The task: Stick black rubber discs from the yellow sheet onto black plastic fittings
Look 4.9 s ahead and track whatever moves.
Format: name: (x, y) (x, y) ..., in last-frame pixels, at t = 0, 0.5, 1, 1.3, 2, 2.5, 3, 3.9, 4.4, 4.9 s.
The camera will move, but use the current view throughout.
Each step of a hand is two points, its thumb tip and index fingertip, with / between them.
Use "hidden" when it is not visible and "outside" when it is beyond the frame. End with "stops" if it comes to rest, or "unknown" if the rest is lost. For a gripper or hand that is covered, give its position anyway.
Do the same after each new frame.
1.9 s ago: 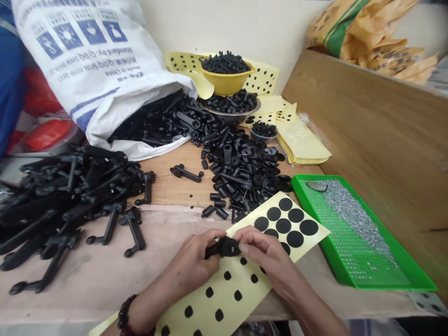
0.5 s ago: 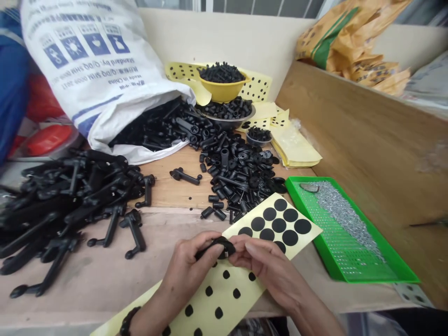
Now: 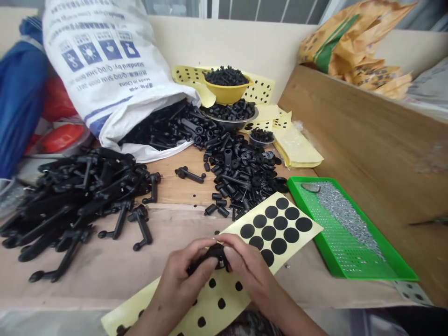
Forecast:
yellow backing sheet with black discs: (224, 273) (228, 279) (242, 278) (216, 284) (223, 274) (221, 277) stops
black plastic crank fitting: (209, 257) outside hidden hidden hidden hidden hidden hidden hidden hidden
black plastic crank fitting: (143, 227) (143, 227) (143, 227) (143, 227) (143, 227) (170, 226) (222, 239) (222, 243) stops
black rubber disc: (218, 252) outside hidden hidden hidden hidden hidden hidden hidden hidden
black rubber disc: (247, 231) (247, 231) (247, 231) (242, 243) (240, 247) (238, 258) (232, 238) (231, 242) stops
left hand: (216, 258)/(219, 246) outside/(112, 334) (229, 303)/(228, 288) (243, 269)/(240, 251) (214, 255)/(216, 246) (172, 233)/(175, 215) (227, 249)/(232, 234) (224, 253)/(236, 236) (226, 253)/(236, 239) (224, 254)/(235, 240)
right hand: (225, 250)/(211, 243) (235, 265)/(225, 248) (253, 249)/(253, 244) (248, 244)/(244, 241) (245, 252)/(246, 261) (246, 251)/(251, 263) (242, 235)/(247, 246) (239, 240)/(245, 248) stops

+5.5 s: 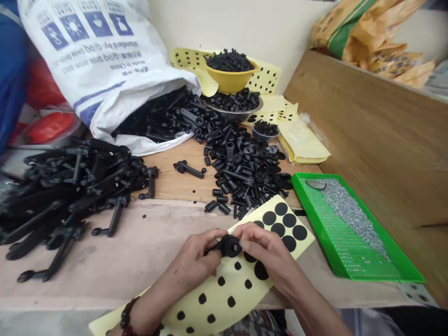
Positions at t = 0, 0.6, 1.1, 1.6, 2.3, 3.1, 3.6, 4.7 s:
black plastic crank fitting: (223, 246) (223, 247) (222, 246) (221, 247) (220, 249) (207, 282) hidden hidden
black rubber disc: (232, 245) (232, 245) (231, 246) (230, 246) (227, 247) (217, 276) hidden hidden
black rubber disc: (250, 255) (250, 255) (250, 255) (250, 255) (250, 255) (250, 255) (250, 255) (251, 271)
left hand: (223, 255)/(236, 239) (223, 254)/(237, 238) (227, 250)/(236, 239) (230, 246)/(230, 243) (230, 246)/(227, 240) (218, 288)/(216, 271) (195, 305)/(208, 279) (212, 249)/(225, 246)
right hand: (239, 241)/(245, 251) (239, 242)/(244, 250) (239, 241)/(244, 251) (240, 245)/(243, 253) (251, 236)/(239, 230) (223, 288)/(205, 275) (263, 250)/(254, 250) (262, 270)/(267, 283)

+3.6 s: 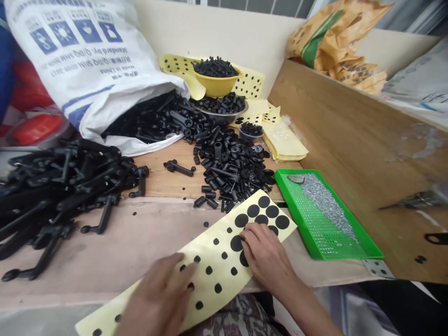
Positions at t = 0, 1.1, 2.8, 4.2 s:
black plastic crank fitting: (104, 216) (104, 216) (104, 216) (128, 216)
black rubber disc: (237, 244) (235, 259) (238, 251) (223, 248)
left hand: (182, 292)/(195, 267) (199, 242)/(212, 239) (196, 206)/(199, 215) (126, 218)/(135, 207)
right hand: (247, 240)/(240, 241) (245, 257)/(248, 267) (250, 248)/(253, 255) (230, 241)/(234, 253)

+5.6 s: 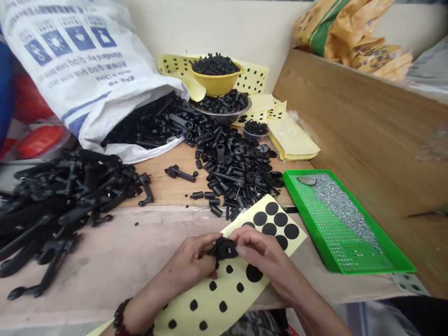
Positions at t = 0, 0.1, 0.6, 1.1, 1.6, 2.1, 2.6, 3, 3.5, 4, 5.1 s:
black plastic crank fitting: (218, 249) (218, 250) (218, 251) (218, 254) (217, 255) (216, 258) (214, 259) (214, 259) (213, 259) stops
black rubber disc: (227, 248) (227, 249) (227, 250) (226, 252) (226, 253) (225, 255) (225, 258) (224, 258) stops
left hand: (219, 264)/(235, 247) (218, 265)/(235, 250) (218, 265)/(236, 247) (217, 266)/(235, 248) (219, 265)/(238, 249) (220, 265)/(240, 251) (218, 264)/(235, 252) (214, 264)/(232, 253) (210, 268)/(232, 255) (211, 267)/(232, 255) (208, 272)/(226, 263)
right hand: (236, 247)/(243, 256) (236, 248)/(243, 256) (236, 249)/(243, 258) (235, 249)/(242, 258) (233, 249)/(243, 260) (234, 250)/(243, 260) (234, 256)/(243, 265) (232, 255)/(239, 263) (231, 253)/(243, 264) (230, 255)/(239, 262) (229, 255)/(238, 262)

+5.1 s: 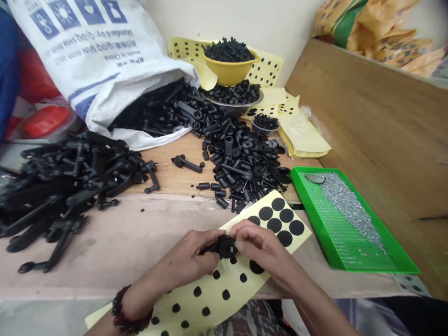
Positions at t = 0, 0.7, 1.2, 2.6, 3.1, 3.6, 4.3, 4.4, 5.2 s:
yellow backing sheet with black discs: (216, 274) (216, 274) (216, 274) (216, 274) (216, 274) (206, 275) (190, 251) (204, 238) (204, 238)
black plastic crank fitting: (218, 246) (219, 244) (217, 246) (214, 266) (201, 271) hidden hidden hidden hidden
black rubber disc: (227, 246) (225, 244) (224, 246) (223, 243) (206, 265) hidden hidden hidden hidden
left hand: (213, 259)/(230, 252) (225, 246)/(228, 248) (226, 244)/(227, 249) (225, 242)/(228, 236) (207, 273)/(208, 253) (186, 308)/(197, 280) (228, 256)/(243, 248) (231, 257)/(247, 249) (234, 256)/(245, 250)
right hand: (235, 243)/(244, 251) (235, 246)/(241, 255) (241, 234)/(228, 242) (228, 243)/(216, 242) (215, 284)/(205, 259) (265, 260)/(254, 257) (299, 247)/(291, 247) (289, 250)/(281, 251) (288, 260)/(277, 261)

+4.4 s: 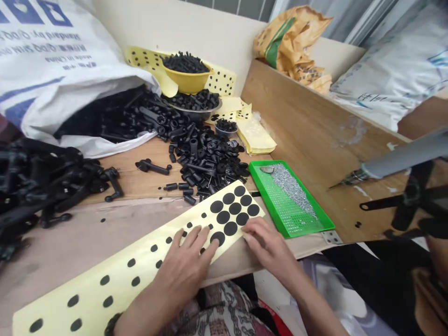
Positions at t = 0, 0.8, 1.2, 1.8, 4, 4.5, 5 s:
black plastic crank fitting: (153, 167) (153, 167) (153, 167) (153, 167) (155, 209) (175, 209) (201, 222)
black rubber disc: (218, 239) (218, 239) (218, 239) (214, 238) (215, 241) (214, 230) (207, 212)
left hand: (201, 252)/(215, 242) (204, 251)/(214, 243) (209, 249)/(213, 241) (212, 260)/(218, 242) (146, 208)/(151, 202) (171, 216)/(178, 209) (205, 233)/(205, 217)
right hand: (247, 233)/(241, 235) (250, 243)/(241, 247) (243, 207)/(243, 215) (226, 235)/(220, 237) (223, 240)/(227, 247) (224, 228)/(229, 238) (219, 214)/(222, 222)

